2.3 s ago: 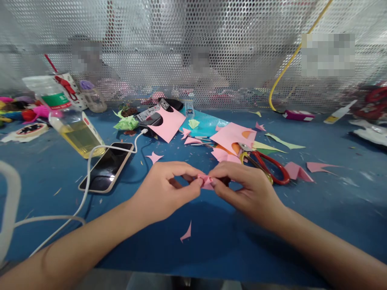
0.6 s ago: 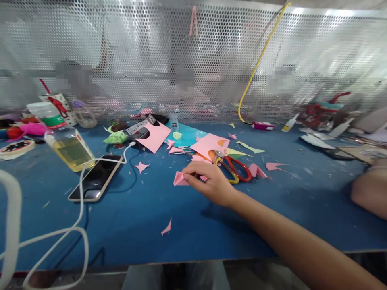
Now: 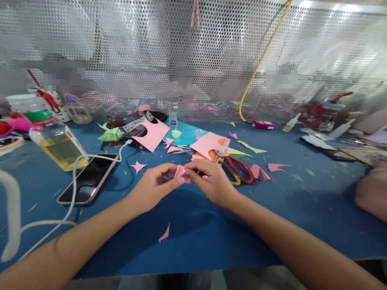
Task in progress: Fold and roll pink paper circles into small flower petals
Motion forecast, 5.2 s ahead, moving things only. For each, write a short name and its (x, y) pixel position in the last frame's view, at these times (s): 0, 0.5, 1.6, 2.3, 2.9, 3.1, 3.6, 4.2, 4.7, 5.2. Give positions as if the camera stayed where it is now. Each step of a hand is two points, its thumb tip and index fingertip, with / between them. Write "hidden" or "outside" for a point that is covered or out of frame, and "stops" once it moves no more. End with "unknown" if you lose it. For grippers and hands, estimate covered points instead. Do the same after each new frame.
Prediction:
folded pink paper petal: (181, 173) (179, 175) (180, 179) (187, 173) (185, 176) (186, 175) (185, 177) (182, 183) (185, 188) (179, 177)
left hand: (182, 178)/(185, 171) (180, 180)/(181, 180) (172, 182)/(172, 186) (181, 179)/(182, 184) (180, 182)/(181, 186) (181, 181)/(181, 187) (178, 175)/(180, 185) (180, 183)/(182, 184) (184, 193)/(181, 191) (175, 179)/(177, 176)
right hand: (187, 171)/(182, 174) (183, 176)/(178, 175) (184, 178)/(182, 181) (190, 169)/(189, 171) (186, 173)/(186, 173) (187, 172)/(186, 174) (187, 175)/(187, 176) (185, 184)/(184, 187) (186, 188)/(183, 191) (183, 182)/(180, 168)

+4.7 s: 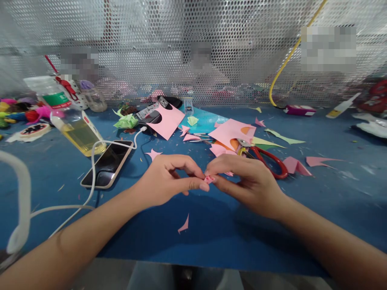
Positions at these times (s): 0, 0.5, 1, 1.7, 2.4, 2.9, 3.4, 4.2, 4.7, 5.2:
folded pink paper petal: (209, 179) (201, 166) (204, 158) (190, 191) (191, 196) stops
left hand: (209, 185)/(204, 182) (196, 168)/(198, 165) (201, 174)/(203, 164) (190, 184)/(192, 185) (188, 189)/(189, 190) (184, 187)/(186, 192) (190, 187)/(185, 193) (186, 187)/(185, 192) (188, 189)/(185, 193) (188, 187)/(187, 196)
right hand: (211, 179)/(207, 182) (205, 172)/(202, 155) (206, 162)/(213, 161) (203, 170)/(202, 174) (193, 179)/(194, 185) (194, 178)/(191, 185) (196, 178)/(192, 184) (201, 183)/(194, 188) stops

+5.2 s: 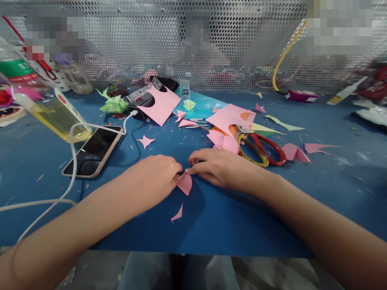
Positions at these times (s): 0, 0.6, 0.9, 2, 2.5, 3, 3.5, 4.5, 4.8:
folded pink paper petal: (185, 184) (185, 183) (185, 184) (193, 165) (193, 165) (196, 166) (199, 164) (209, 156) (210, 155)
left hand: (182, 176)/(180, 185) (178, 175)/(176, 180) (178, 174)/(181, 178) (189, 158)/(187, 159) (192, 155)/(197, 158) (195, 156)/(199, 159) (195, 157)/(200, 157) (201, 164)/(204, 163) (203, 164)/(208, 166)
right hand: (196, 171)/(189, 176) (196, 169)/(187, 173) (195, 163)/(195, 168) (194, 158)/(194, 165) (196, 158)/(198, 166) (198, 158)/(199, 165) (204, 156)/(203, 160) (212, 149)/(213, 156) (213, 145)/(214, 154)

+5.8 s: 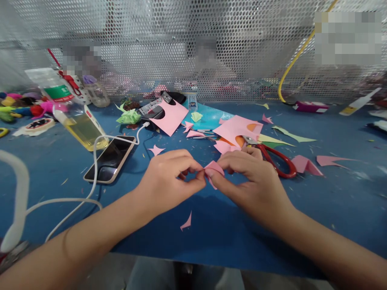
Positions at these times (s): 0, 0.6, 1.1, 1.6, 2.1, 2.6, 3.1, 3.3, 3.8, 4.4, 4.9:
left hand: (201, 172)/(200, 176) (210, 170)/(210, 170) (207, 168)/(209, 170) (207, 165)/(209, 167) (208, 166)/(207, 164) (206, 165)/(210, 163) (204, 163)/(211, 165) (206, 166)/(208, 166) (208, 175)/(207, 172) (207, 167)/(208, 163) (209, 171)/(210, 166)
right hand: (209, 170)/(218, 181) (211, 167)/(215, 172) (215, 162)/(219, 170) (211, 167)/(215, 173) (211, 167)/(215, 173) (212, 166)/(216, 172) (212, 166)/(216, 173) (213, 166)/(214, 171) (213, 169)/(212, 173) (215, 167)/(215, 175) (222, 157)/(223, 168)

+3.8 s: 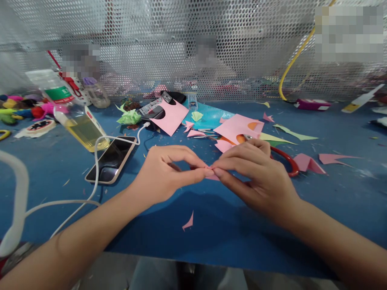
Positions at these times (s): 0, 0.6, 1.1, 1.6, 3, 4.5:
folded pink paper petal: (211, 173) (212, 174) (217, 163) (209, 167) (214, 167) (207, 170)
left hand: (210, 174)/(208, 172) (209, 166)/(210, 163) (211, 170)/(211, 166) (202, 167)/(200, 172) (209, 168)/(212, 169) (210, 174)/(207, 169)
right hand: (215, 168)/(214, 172) (217, 166)/(217, 175) (224, 156)/(225, 167) (216, 164)/(219, 174) (221, 162)/(222, 169) (214, 168)/(216, 176)

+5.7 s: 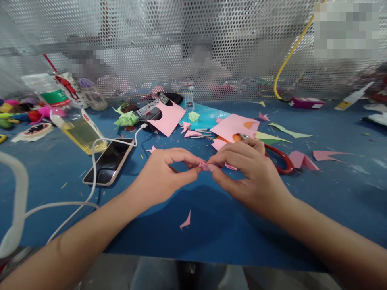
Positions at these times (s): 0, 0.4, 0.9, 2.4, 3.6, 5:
folded pink paper petal: (203, 166) (201, 171) (207, 166) (165, 144) (169, 138) hidden
pink paper circle: hidden hidden hidden hidden (228, 143) (198, 173)
left hand: (199, 168)/(206, 165) (202, 173)/(201, 171) (200, 167)/(203, 170) (162, 142)/(167, 142) (221, 142)/(221, 141) (192, 155)/(188, 151)
right hand: (210, 165)/(211, 170) (207, 168)/(206, 173) (218, 162)/(213, 153) (217, 154)/(209, 148) (225, 148)/(221, 138) (206, 176)/(198, 177)

